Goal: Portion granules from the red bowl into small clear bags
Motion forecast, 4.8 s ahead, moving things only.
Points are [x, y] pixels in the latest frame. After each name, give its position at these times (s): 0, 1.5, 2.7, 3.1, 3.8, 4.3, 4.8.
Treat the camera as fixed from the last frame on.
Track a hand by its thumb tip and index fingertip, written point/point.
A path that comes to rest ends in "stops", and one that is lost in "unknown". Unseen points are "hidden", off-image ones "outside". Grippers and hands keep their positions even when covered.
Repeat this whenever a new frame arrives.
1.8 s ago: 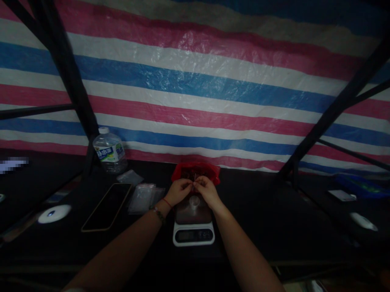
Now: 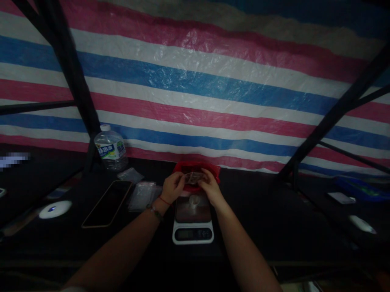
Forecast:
small clear zip bag: [194, 178] [197, 172] [202, 170] [199, 170] [194, 177] [194, 180] [194, 182]
left hand: [184, 177]/[186, 179] [185, 177]/[189, 172] [191, 186]/[193, 188] [190, 181]/[192, 180] [184, 176]/[186, 175] stops
right hand: [199, 182]/[201, 170] [206, 174]/[207, 172] [206, 165]/[204, 164] [206, 165]/[205, 164] [203, 176]/[203, 175] stops

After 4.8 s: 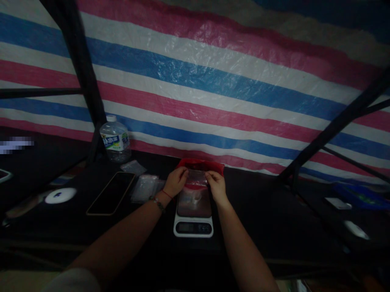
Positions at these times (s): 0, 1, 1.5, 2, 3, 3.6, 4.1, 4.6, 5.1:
small clear zip bag: [196, 178] [188, 170] [154, 181] hidden hidden hidden hidden hidden hidden
stack of clear zip bags: [146, 188] [146, 188] [146, 188] [149, 194] [138, 203] [143, 202] [141, 206] [141, 215] [143, 211]
left hand: [187, 172]/[189, 173] [175, 164]/[178, 164] [149, 185]/[155, 180] [149, 190]/[155, 186] [136, 208]/[134, 186] [136, 213]/[138, 187] [134, 217]/[143, 189] [138, 217]/[141, 211] [136, 210]/[141, 204]
right hand: [206, 174]/[204, 175] [204, 175]/[201, 174] [209, 175]/[206, 172] [188, 197]/[181, 191] [146, 214]/[145, 202] [148, 213]/[150, 196] [148, 214]/[141, 210] [145, 220]/[138, 213] [151, 212]/[149, 205]

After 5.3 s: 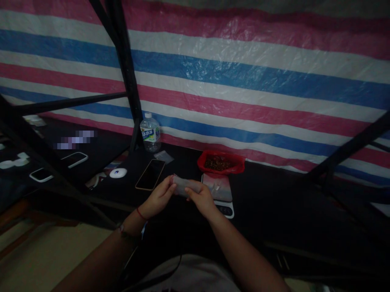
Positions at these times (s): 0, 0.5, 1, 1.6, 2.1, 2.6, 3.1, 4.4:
stack of clear zip bags: [184, 187] [188, 185] [203, 213] [206, 216] [201, 214] [203, 207] [182, 174] hidden
left hand: [176, 185]/[178, 180] [182, 185]/[183, 188] [193, 200]/[197, 201] [203, 209]/[201, 214] [199, 205]/[196, 211] [200, 193]/[200, 191] [184, 165]/[183, 156] [190, 170]/[189, 163]
right hand: [185, 189]/[184, 183] [192, 188]/[189, 186] [194, 202]/[199, 200] [199, 207]/[207, 213] [201, 202]/[208, 211] [207, 193]/[208, 203] [236, 164]/[229, 169] [233, 172]/[227, 176]

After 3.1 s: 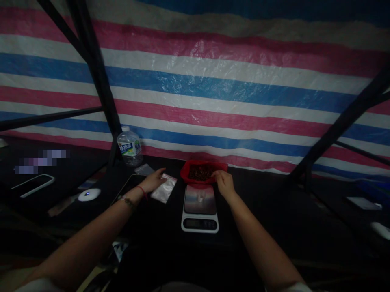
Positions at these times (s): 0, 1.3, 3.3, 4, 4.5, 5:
left hand: [166, 179]/[165, 169] [174, 183]/[174, 175] unknown
right hand: [216, 173]/[211, 179] [215, 181]/[210, 186] stops

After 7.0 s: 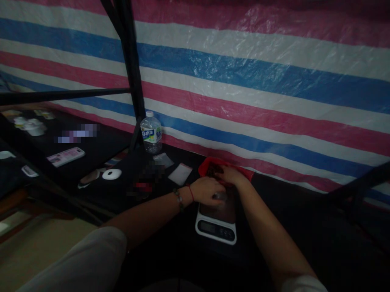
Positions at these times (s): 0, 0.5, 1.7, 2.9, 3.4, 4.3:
small clear plastic cup: [222, 195] [220, 176] [214, 174] [211, 171] stops
left hand: [224, 205]/[223, 196] [225, 182]/[226, 174] [218, 178]/[217, 170] [215, 174]/[215, 169] stops

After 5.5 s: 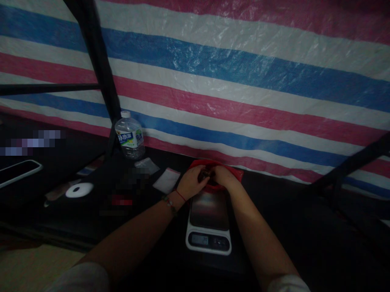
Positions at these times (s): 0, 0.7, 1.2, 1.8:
right hand: [212, 178]/[208, 178] [213, 170]/[208, 168] [209, 170]/[204, 170] [214, 178]/[210, 179]

